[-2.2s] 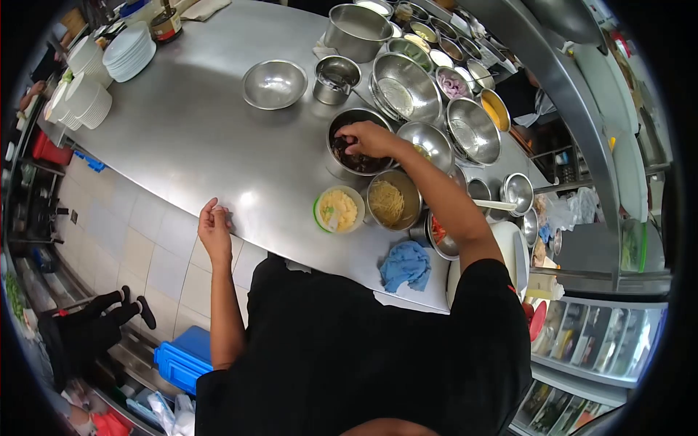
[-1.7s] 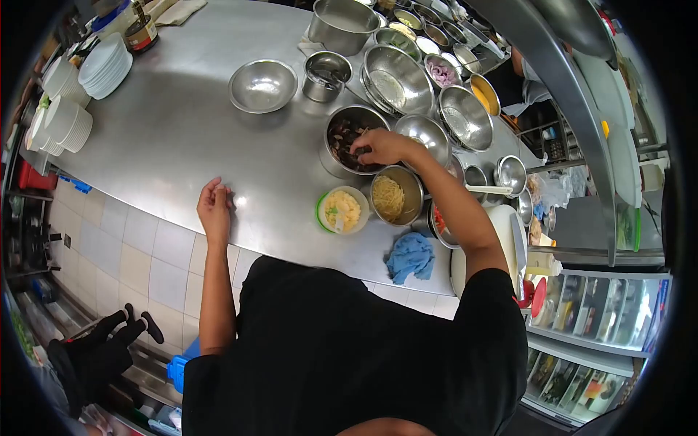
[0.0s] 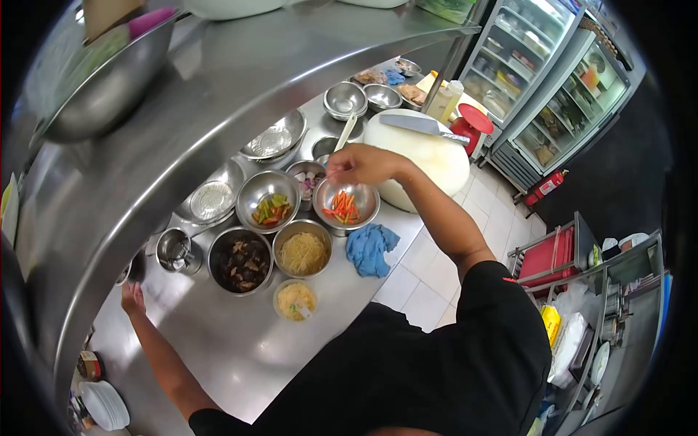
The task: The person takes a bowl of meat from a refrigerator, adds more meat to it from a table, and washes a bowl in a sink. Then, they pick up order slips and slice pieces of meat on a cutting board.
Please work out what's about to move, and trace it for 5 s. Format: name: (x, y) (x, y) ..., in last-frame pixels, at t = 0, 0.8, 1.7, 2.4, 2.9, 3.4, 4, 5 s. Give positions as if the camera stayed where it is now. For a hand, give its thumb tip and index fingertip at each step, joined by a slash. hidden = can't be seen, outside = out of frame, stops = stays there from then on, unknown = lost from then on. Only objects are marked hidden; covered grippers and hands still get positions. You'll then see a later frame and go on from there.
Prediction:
shallow steel bowl: (131, 268) (116, 258) stops
steel mixing bowl: (345, 100) (342, 101) (342, 215) (313, 392) (298, 347) (285, 337) (278, 327) (290, 323)
pinch of pale yellow strips: hidden hidden hidden hidden hidden hidden (296, 246) (299, 335)
left hand: (123, 282)/(126, 281) (243, 292)/(236, 289) (321, 272)/(328, 232) (318, 419)/(304, 403) (295, 381)/(291, 358) (281, 371)/(280, 346) (271, 361)/(272, 336) (275, 359)/(278, 330)
right hand: (334, 181)/(333, 181) (358, 99)/(360, 97) (343, 163)/(343, 170) (296, 257)/(295, 256) (302, 255)/(302, 247) (305, 252)/(302, 247) (300, 249)/(300, 245) (302, 324)/(298, 319)

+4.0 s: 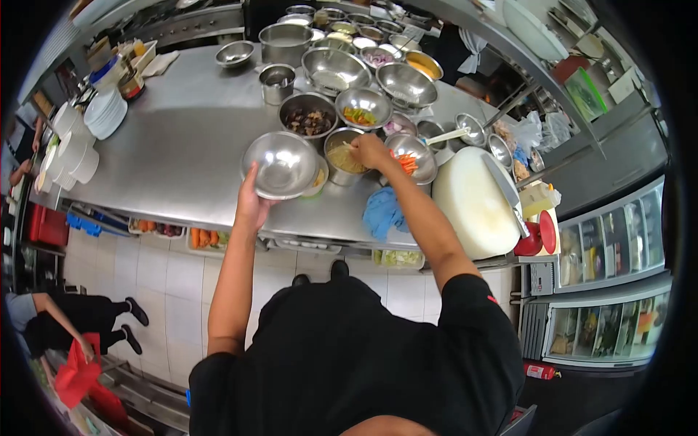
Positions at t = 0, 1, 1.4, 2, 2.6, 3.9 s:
steel mixing bowl: (280, 165) (289, 165) (289, 168) (296, 165) (321, 153) (457, 104)
pinch of pale yellow strips: (350, 146) (287, 173) (286, 178) (294, 170) (324, 164) hidden
left hand: (251, 163)/(271, 160) (258, 157)/(281, 156) (258, 161)/(279, 158) (267, 157)/(287, 155) (291, 149)/(308, 144) (350, 243)/(340, 233)
right hand: (350, 150)/(353, 150) (298, 166)/(300, 164) (298, 153)/(300, 151) (305, 163)/(309, 160) (348, 134)/(353, 123) (471, 109)/(471, 111)

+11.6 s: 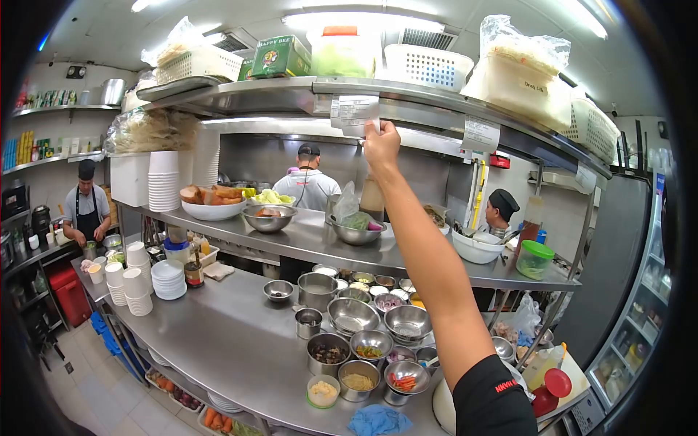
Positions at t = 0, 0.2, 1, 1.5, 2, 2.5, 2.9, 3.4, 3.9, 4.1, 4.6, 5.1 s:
white order slip: hidden (368, 116) (400, 162) (478, 127) (485, 132) (576, 170) (581, 181) (580, 180) (580, 175) (583, 177) hidden hidden
white order slip: (337, 113) (337, 113) (359, 122) (467, 126) (479, 132) (570, 167) (577, 178) hidden hidden hidden hidden hidden
white order slip: (480, 135) (480, 135) (480, 135) (480, 135) (480, 135) (583, 181) (594, 192) hidden hidden hidden hidden hidden

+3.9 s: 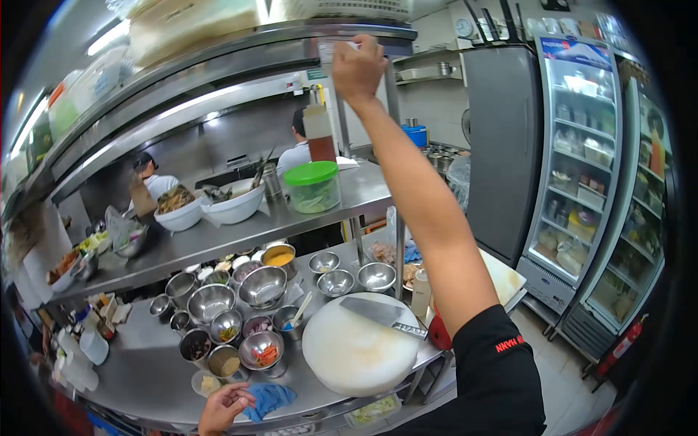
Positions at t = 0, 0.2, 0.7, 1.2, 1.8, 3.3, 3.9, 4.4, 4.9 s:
knife with orange handle: (470, 261) (470, 261) (470, 261) (470, 261) (470, 261) (469, 215) (450, 220) (463, 229) (473, 233)
piece of meat: hidden hidden hidden hidden hidden (422, 275) (467, 241) (477, 250) (478, 251)
left hand: (244, 401)/(243, 386) (266, 413)/(265, 394) outside/(398, 418) (546, 365)/(544, 349) (552, 279)/(554, 283) (425, 266)/(422, 267) (466, 239)/(463, 243) (481, 252)/(476, 249) (480, 253)/(478, 253)
right hand: (335, 52)/(337, 43) (342, 52)/(347, 37) (530, 227)/(537, 216) (573, 333)/(573, 330) (543, 276)/(539, 276) (478, 223)/(474, 223) (455, 219)/(453, 222) (465, 224)/(462, 230) (472, 229)/(470, 230)

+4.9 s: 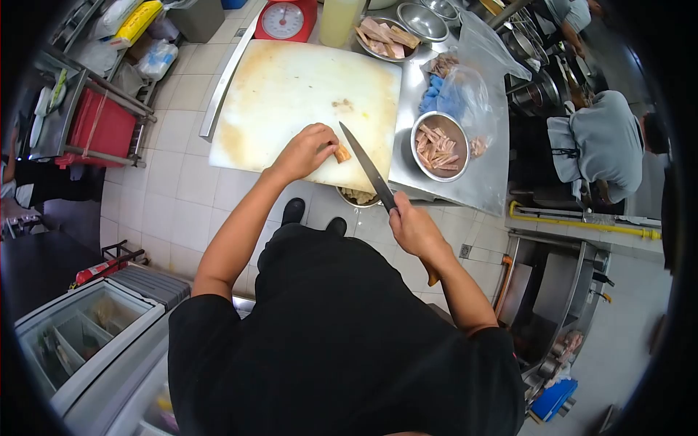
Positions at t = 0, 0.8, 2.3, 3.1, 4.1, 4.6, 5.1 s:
knife with orange handle: (385, 197) (370, 191) (372, 189) (371, 194) (367, 196) (370, 182) (379, 192)
right hand: (395, 213)/(399, 205) (384, 214)/(385, 208) (386, 210)/(391, 205) (384, 213)/(388, 209) (385, 219)/(384, 211) (375, 196)/(385, 195) (386, 206)/(395, 207)

